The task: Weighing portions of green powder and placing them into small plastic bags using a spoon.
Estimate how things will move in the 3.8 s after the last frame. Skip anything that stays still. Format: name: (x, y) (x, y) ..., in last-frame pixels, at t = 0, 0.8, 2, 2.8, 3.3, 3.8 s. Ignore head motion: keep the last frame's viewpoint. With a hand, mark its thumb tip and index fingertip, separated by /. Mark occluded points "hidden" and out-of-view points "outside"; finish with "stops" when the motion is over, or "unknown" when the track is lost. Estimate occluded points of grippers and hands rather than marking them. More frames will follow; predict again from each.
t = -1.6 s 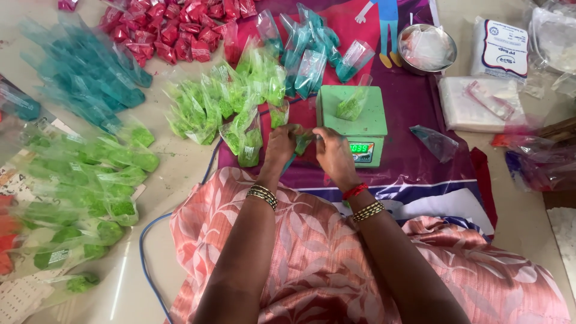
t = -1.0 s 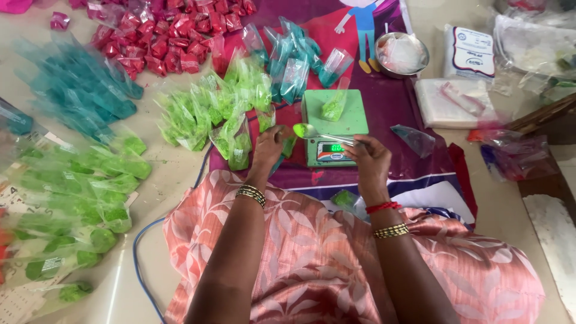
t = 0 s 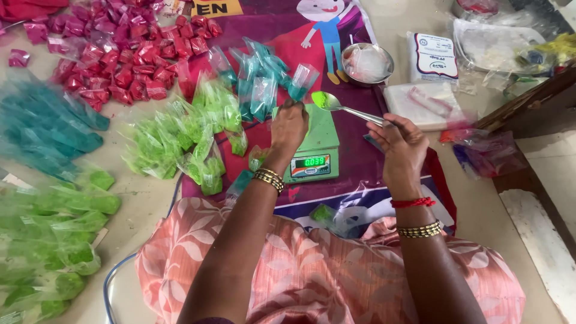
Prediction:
metal spoon: (351, 111) (335, 109) (336, 108) (368, 114) (436, 142) (442, 144)
small bag of green powder: (302, 118) (308, 108) (310, 106) (304, 121) stops
left hand: (304, 110)/(301, 110) (300, 115)/(299, 98) (297, 114)/(303, 101) (248, 133)/(254, 131) (243, 142)/(247, 149) (243, 145)/(249, 154)
right hand: (386, 124)/(384, 118) (358, 114)/(354, 105) (353, 114)/(351, 104) (403, 130)/(401, 123) (472, 166)/(471, 159) (478, 168)/(475, 162)

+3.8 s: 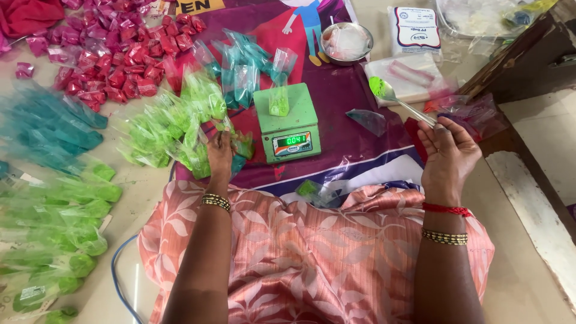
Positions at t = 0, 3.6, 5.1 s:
metal spoon: (405, 105) (400, 120) (368, 121)
left hand: (227, 129)/(234, 137) (149, 165)/(148, 170) (227, 129)/(231, 132)
right hand: (440, 125)/(438, 120) (440, 142)/(430, 135) (402, 133)/(399, 128)

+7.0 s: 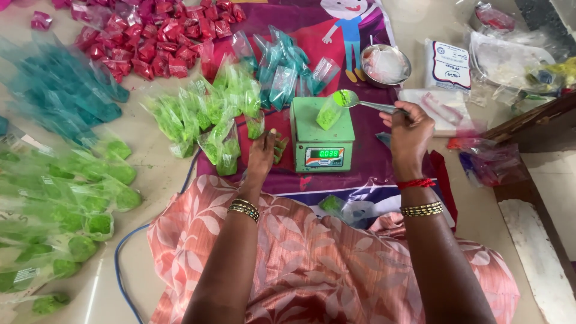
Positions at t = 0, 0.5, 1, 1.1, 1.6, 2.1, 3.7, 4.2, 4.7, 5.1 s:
metal spoon: (369, 104) (359, 105) (360, 109) (363, 108) (440, 137) (450, 148) hidden hidden (445, 151) (449, 155)
small bag of green powder: hidden hidden hidden hidden hidden hidden (166, 112) (145, 134) (170, 170) (271, 122)
left hand: (274, 131)/(279, 137) (273, 131)/(279, 137) (272, 131)/(278, 137) (273, 130)/(278, 137) (276, 135)/(278, 139) (333, 118)/(325, 93) (168, 100)/(164, 112) (140, 120)/(141, 123) (166, 155)/(165, 157) (269, 102)/(266, 102)
right hand: (397, 109)/(393, 104) (381, 112)/(379, 102) (385, 117)/(383, 108) (391, 118)/(389, 110) (472, 161)/(470, 154) (481, 171)/(480, 166) unknown

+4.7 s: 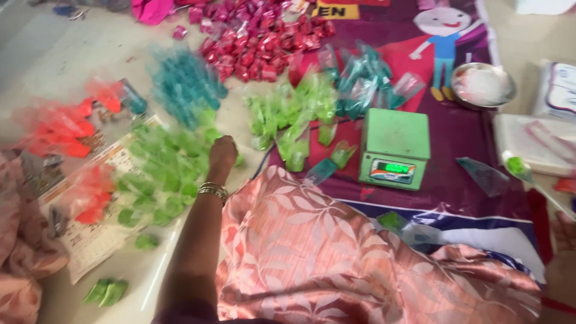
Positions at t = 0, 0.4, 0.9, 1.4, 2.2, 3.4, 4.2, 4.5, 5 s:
metal spoon: (540, 189) (537, 193) (541, 192) (535, 192) (521, 193) (433, 116) (416, 116) (417, 118) (414, 124)
small bag of green powder: (236, 157) (330, 127) (398, 133) (399, 127) stops
left hand: (234, 143)/(234, 145) (329, 106)/(326, 106) (405, 121)/(402, 117) (309, 138)/(311, 136) (312, 139)/(316, 145) (327, 143)/(332, 149) (374, 134)/(376, 134) (379, 140)/(382, 138) (381, 139)/(381, 137)
right hand: outside/(573, 220) outside outside outside (564, 224)/(563, 216) (458, 120)/(459, 111) (430, 120)/(428, 107) (432, 120)/(429, 109) (433, 124)/(431, 113)

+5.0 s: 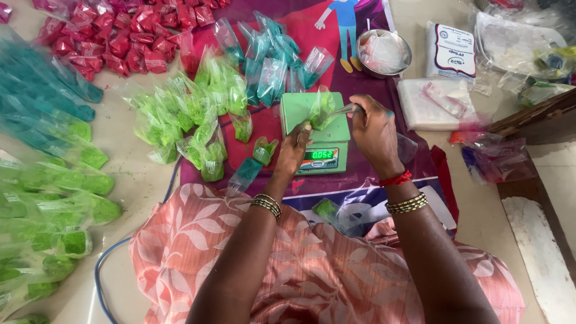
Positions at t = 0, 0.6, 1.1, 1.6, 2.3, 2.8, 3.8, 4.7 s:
metal spoon: (340, 111) (355, 113) (385, 121) (382, 156) (332, 154) (303, 144) (350, 101) (354, 107)
nearly empty bag of green powder: (264, 150) (264, 150) (264, 150) (269, 147) (271, 146) (274, 143) (273, 146) (273, 148)
left hand: (309, 127)/(307, 123) (309, 128)/(307, 123) (271, 120)/(270, 114) (259, 135)/(259, 131) (265, 135)/(264, 137) (262, 143)/(267, 131) (268, 139)/(268, 130) (267, 139)/(268, 130)
right hand: (357, 109)/(353, 98) (386, 113)/(382, 107) (424, 136)/(422, 130) (418, 172)/(413, 166) (369, 165)/(366, 159) (326, 149)/(325, 142) (372, 108)/(368, 94) (383, 104)/(378, 97)

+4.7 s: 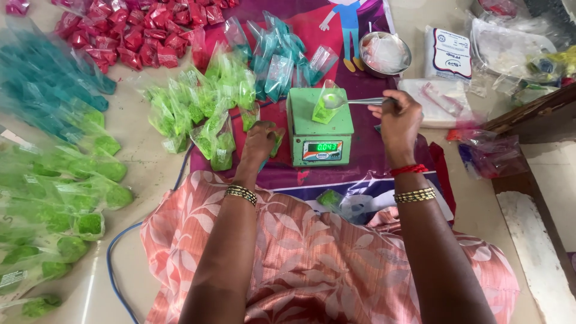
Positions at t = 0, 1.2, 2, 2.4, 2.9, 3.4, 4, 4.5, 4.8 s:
metal spoon: (358, 102) (304, 137) (408, 149) (434, 150) (428, 127) (348, 94) (355, 99) (362, 109) (315, 130)
left hand: (271, 132)/(272, 124) (269, 132)/(272, 124) (270, 131)/(271, 123) (270, 130)/(274, 124) (283, 130)/(284, 122) (288, 130)/(290, 123) (290, 130)/(293, 124) (250, 121)/(253, 114) (257, 129)/(260, 124)
right hand: (386, 100)/(381, 92) (326, 143)/(322, 136) (441, 176)/(440, 169) (467, 179)/(467, 173) (466, 154)/(465, 147) (356, 97)/(356, 84) (381, 98)/(377, 89) (399, 117)/(398, 113) (343, 134)/(343, 128)

